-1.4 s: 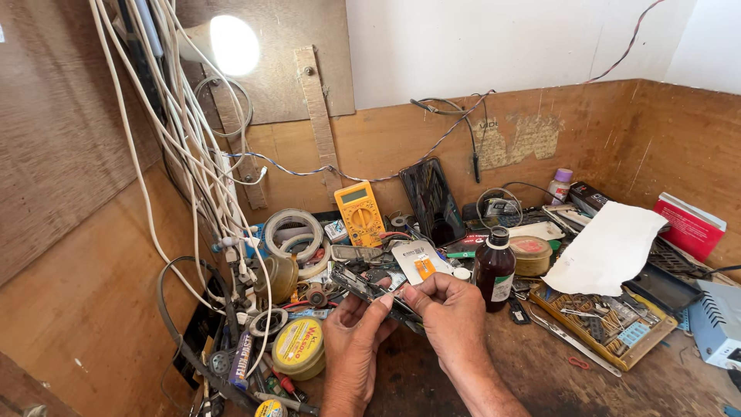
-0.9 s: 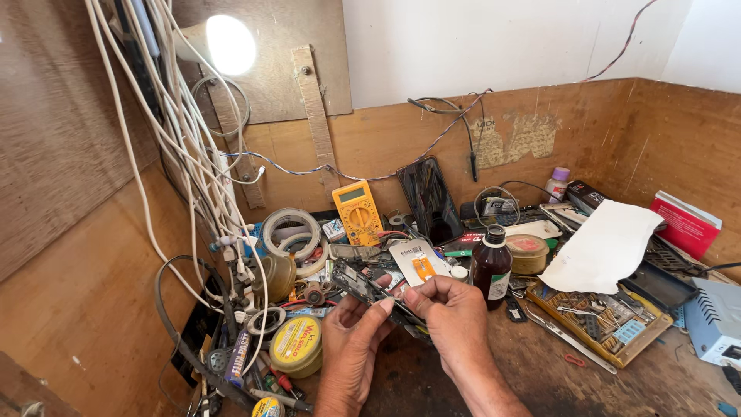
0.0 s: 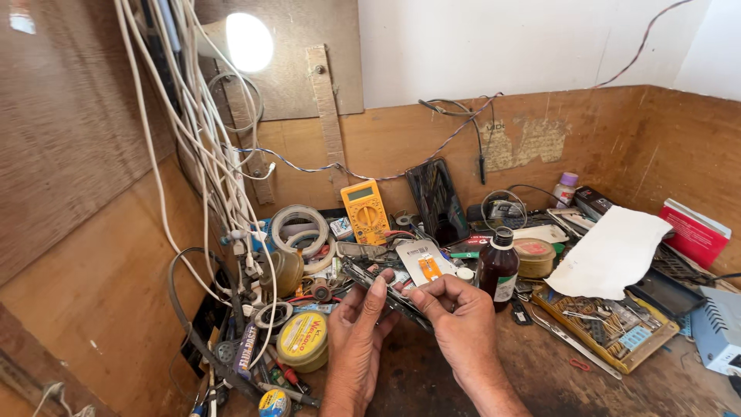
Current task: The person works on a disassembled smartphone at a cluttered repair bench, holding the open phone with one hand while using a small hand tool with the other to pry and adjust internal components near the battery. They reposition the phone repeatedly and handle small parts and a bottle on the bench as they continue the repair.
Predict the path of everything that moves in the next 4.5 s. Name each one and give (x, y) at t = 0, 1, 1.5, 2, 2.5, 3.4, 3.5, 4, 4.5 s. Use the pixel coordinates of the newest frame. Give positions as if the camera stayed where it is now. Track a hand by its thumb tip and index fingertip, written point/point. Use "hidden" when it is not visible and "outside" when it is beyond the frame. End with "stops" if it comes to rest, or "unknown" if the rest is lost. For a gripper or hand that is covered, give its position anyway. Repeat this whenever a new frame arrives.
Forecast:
opened black smartphone: (390, 295) (391, 292) (399, 292) (403, 296) (405, 297) (404, 323) stops
white phone battery: hidden hidden hidden (420, 294) (423, 293) (432, 288) (434, 289) (438, 302) (446, 303)
left hand: (375, 284)/(387, 273) (384, 279)/(382, 269) (391, 284)/(389, 275) (391, 287)/(382, 275) (392, 288)/(387, 276) (379, 299)/(382, 288) (373, 295)/(377, 290) (394, 309)/(389, 284) (406, 321)/(403, 293)
right hand: (413, 293)/(414, 299) (415, 291)/(413, 295) (419, 282)/(424, 293) (417, 278)/(423, 283) (422, 277)/(426, 282) (442, 255)/(446, 267) (443, 254)/(445, 266) (437, 306)/(448, 273) (438, 309)/(444, 297)

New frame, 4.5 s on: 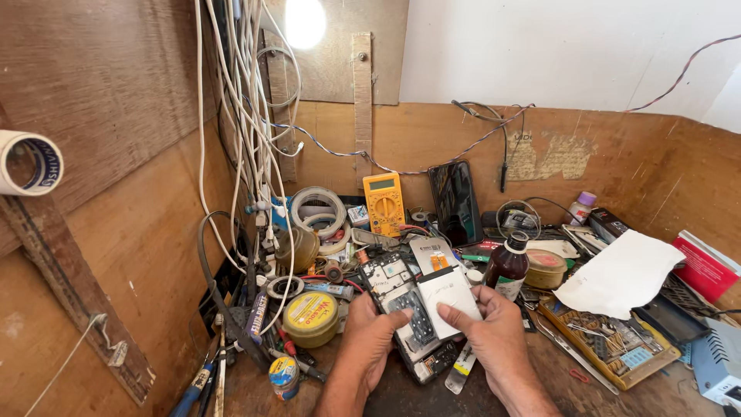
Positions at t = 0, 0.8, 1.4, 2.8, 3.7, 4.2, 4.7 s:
opened black smartphone: (408, 314) (411, 309) (408, 308) (414, 301) (410, 288) (411, 296) (417, 297)
white phone battery: (449, 302) (450, 294) (445, 296) (448, 287) (440, 277) (449, 281) (457, 286)
left hand: (409, 315)/(408, 287) (409, 309)/(407, 286) (408, 303)/(405, 287) (416, 299)/(405, 294) (417, 293)/(406, 285) stops
right hand: (440, 307)/(448, 296) (444, 293)/(446, 286) (437, 300)/(449, 289) (444, 289)/(455, 275) (434, 281)/(451, 272) (442, 279)/(452, 264) (449, 281)/(447, 273)

